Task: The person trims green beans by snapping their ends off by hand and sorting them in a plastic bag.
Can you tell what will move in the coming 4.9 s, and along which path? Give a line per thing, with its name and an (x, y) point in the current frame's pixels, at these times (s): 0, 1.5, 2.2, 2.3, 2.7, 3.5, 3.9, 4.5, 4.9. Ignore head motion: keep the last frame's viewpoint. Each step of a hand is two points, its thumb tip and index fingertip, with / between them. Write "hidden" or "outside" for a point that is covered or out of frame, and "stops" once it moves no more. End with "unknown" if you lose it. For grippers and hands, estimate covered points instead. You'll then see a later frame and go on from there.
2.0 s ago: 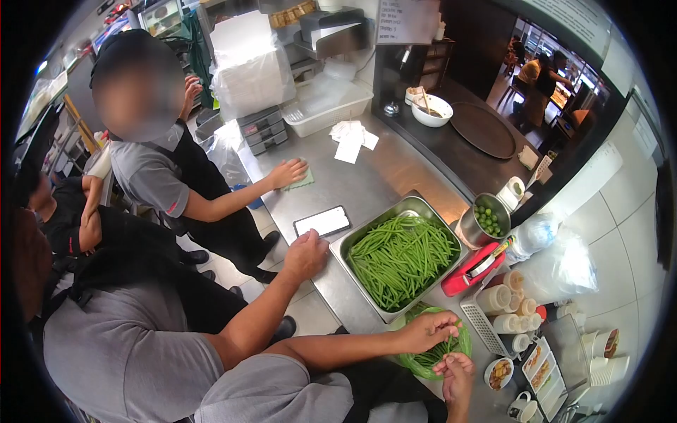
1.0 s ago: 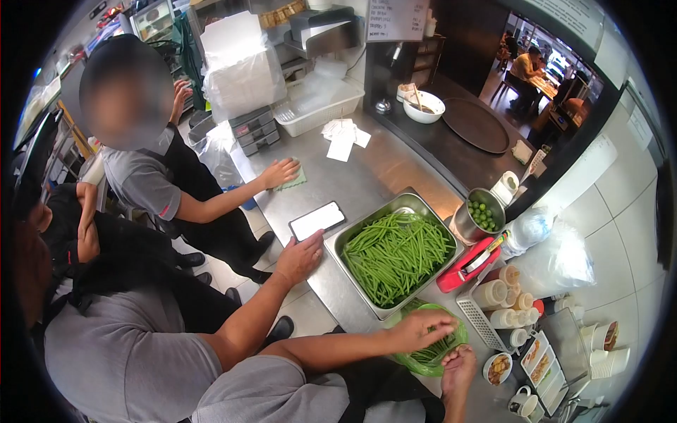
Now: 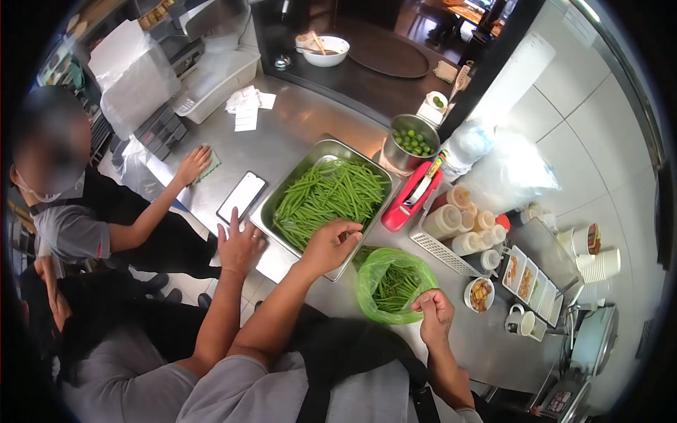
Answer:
green bean: hidden (414, 295) (404, 289) (405, 289) (408, 291) (407, 283) (403, 274) (406, 279) (362, 245)
left hand: (360, 238)/(360, 229) (407, 302)/(413, 293) (392, 292)/(395, 283) (392, 293)/(395, 283) (406, 296)/(406, 289) (405, 276)/(413, 277) (400, 271)/(409, 269) (403, 278)/(414, 279) (364, 237)/(367, 239)
right hand: (424, 296)/(419, 301) (419, 300)/(423, 295) (426, 303)/(427, 299) (427, 304)/(428, 299) (455, 288)/(454, 290) (419, 293)/(413, 291) (419, 290)/(414, 288) (422, 291)/(419, 291) (426, 283)/(423, 285)

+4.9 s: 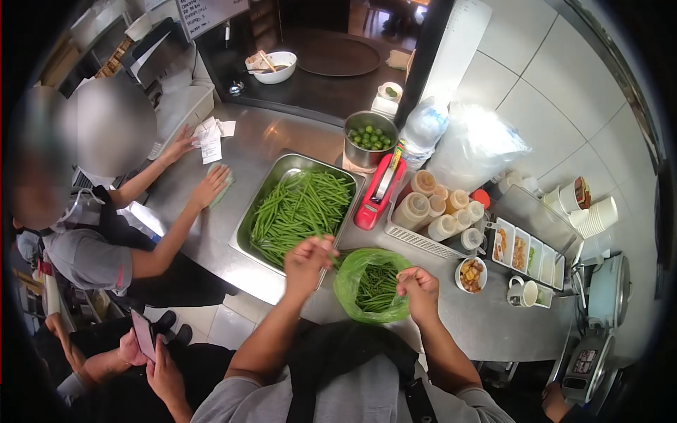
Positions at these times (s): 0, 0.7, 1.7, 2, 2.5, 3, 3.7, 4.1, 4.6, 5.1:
green bean: hidden (370, 286) (379, 296) (374, 289) (366, 277) (373, 280) (353, 265) (294, 213) hidden hidden
left hand: (326, 243)/(331, 245) (364, 283)/(370, 275) (374, 298)/(379, 293) (377, 300)/(379, 293) (348, 259)/(355, 258) (361, 265)/(368, 264) (358, 263)/(361, 260) (298, 218)/(294, 210) (371, 279)/(374, 274) (382, 291)/(386, 281)
right hand: (400, 277)/(398, 279) (375, 292)/(375, 288) (385, 299)/(387, 294) (393, 299)/(395, 293) (386, 291)/(389, 286) (387, 294)/(385, 292) (399, 271)/(393, 274) (370, 281)/(372, 276) (382, 292)/(384, 287) (398, 292)/(400, 284)

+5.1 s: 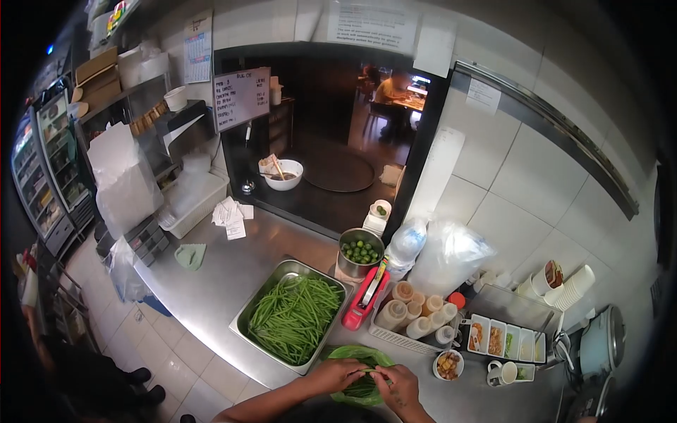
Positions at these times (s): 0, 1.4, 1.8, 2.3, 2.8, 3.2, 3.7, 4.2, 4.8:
green bean: (368, 370) (352, 355) (354, 360) (354, 363) (357, 360) (279, 295) hidden hidden hidden
left hand: (363, 375)/(367, 368) (346, 344)/(354, 346) (352, 353)/(358, 353) (350, 350)/(352, 352) (354, 357)/(360, 357) (280, 301)/(275, 302) (317, 336)/(315, 326) (357, 381)/(361, 371) (363, 376)/(366, 371)
right hand: (377, 375)/(378, 369) (371, 370)/(362, 368) (365, 376)/(362, 371) (368, 375)/(369, 370) (384, 363)/(380, 365) (361, 380)/(363, 369) (357, 383)/(359, 381) (369, 376)/(370, 372) (381, 375)/(381, 371)

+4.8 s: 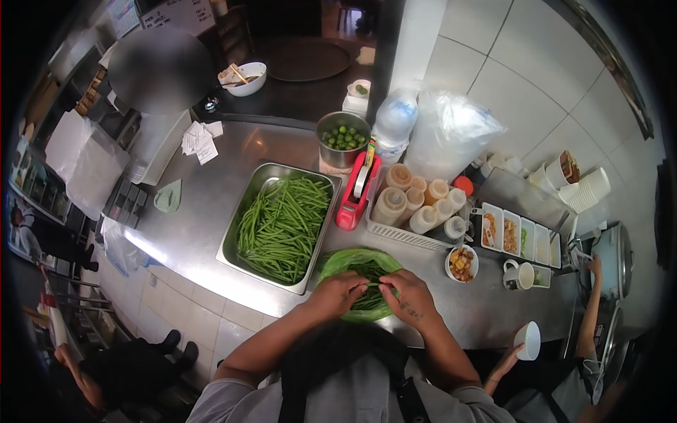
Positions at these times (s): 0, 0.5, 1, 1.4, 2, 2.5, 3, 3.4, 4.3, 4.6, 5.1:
green bean: (373, 283) (373, 287) (351, 274) (364, 277) (272, 187) hidden hidden hidden hidden hidden hidden
left hand: (364, 290)/(367, 282) (369, 292)/(369, 287) (338, 259)/(347, 260) (342, 268)/(354, 268) (267, 209)/(268, 193) (351, 287)/(356, 279) (343, 285)/(349, 280) (345, 282)/(352, 270) (359, 290)/(366, 282) (367, 292)/(372, 287) (348, 266)/(357, 266)
right hand: (385, 287)/(384, 282) (385, 283)/(390, 281) (366, 295)/(362, 292) (383, 281)/(382, 283) (369, 288)/(372, 284) (359, 288)/(359, 283) (352, 290)/(353, 283) (371, 287)/(373, 282) (382, 292)/(383, 287) (384, 284)/(384, 283) (368, 289)/(366, 287)

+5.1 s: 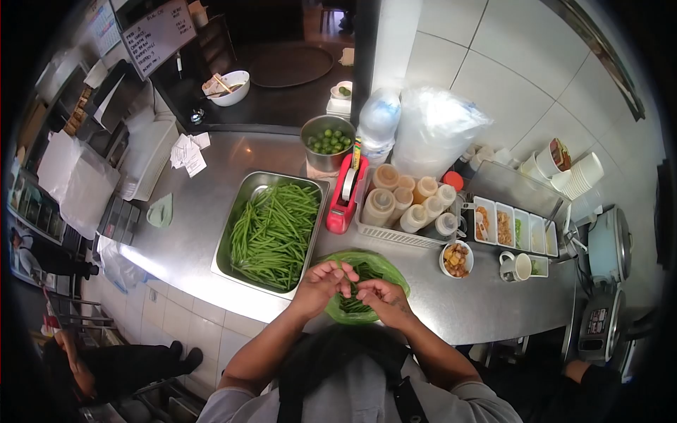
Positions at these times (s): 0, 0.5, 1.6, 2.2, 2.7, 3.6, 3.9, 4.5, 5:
green bean: hidden hidden hidden (370, 291) (372, 289) (350, 286) (345, 276) (345, 279) (323, 274)
left hand: (339, 270)/(348, 270) (357, 297)/(366, 288) (347, 293)/(349, 278) (369, 295)/(377, 287) (368, 295)/(371, 287) (334, 270)/(332, 266) (332, 265)/(331, 259) (331, 275)/(329, 267) (318, 275)/(321, 269)
right hand: (362, 292)/(359, 290) (378, 271)/(377, 274) (362, 289)/(363, 285) (378, 291)/(378, 289) (382, 293)/(385, 290) (362, 292)/(355, 293) (366, 296)/(361, 291) (375, 290)/(369, 289) (393, 265)/(386, 266)

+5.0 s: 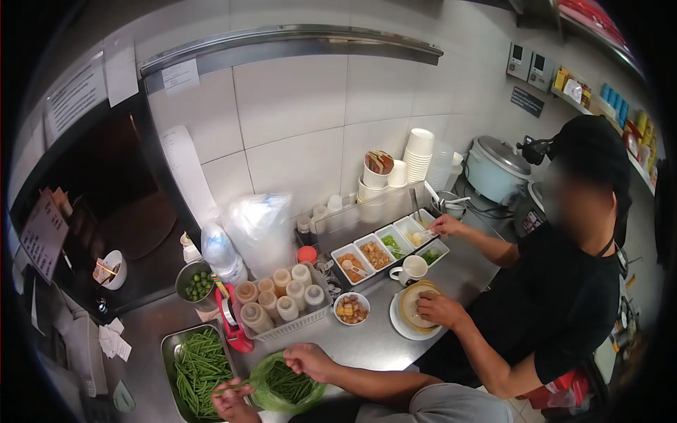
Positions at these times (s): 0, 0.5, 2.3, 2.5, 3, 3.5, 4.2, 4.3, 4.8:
green bean: hidden hidden hidden hidden hidden (283, 381) (266, 377) (262, 377) (260, 379)
left hand: (229, 390)/(230, 385) (180, 369)/(172, 368) unknown
right hand: (287, 353)/(284, 356) (296, 388)/(282, 372) unknown

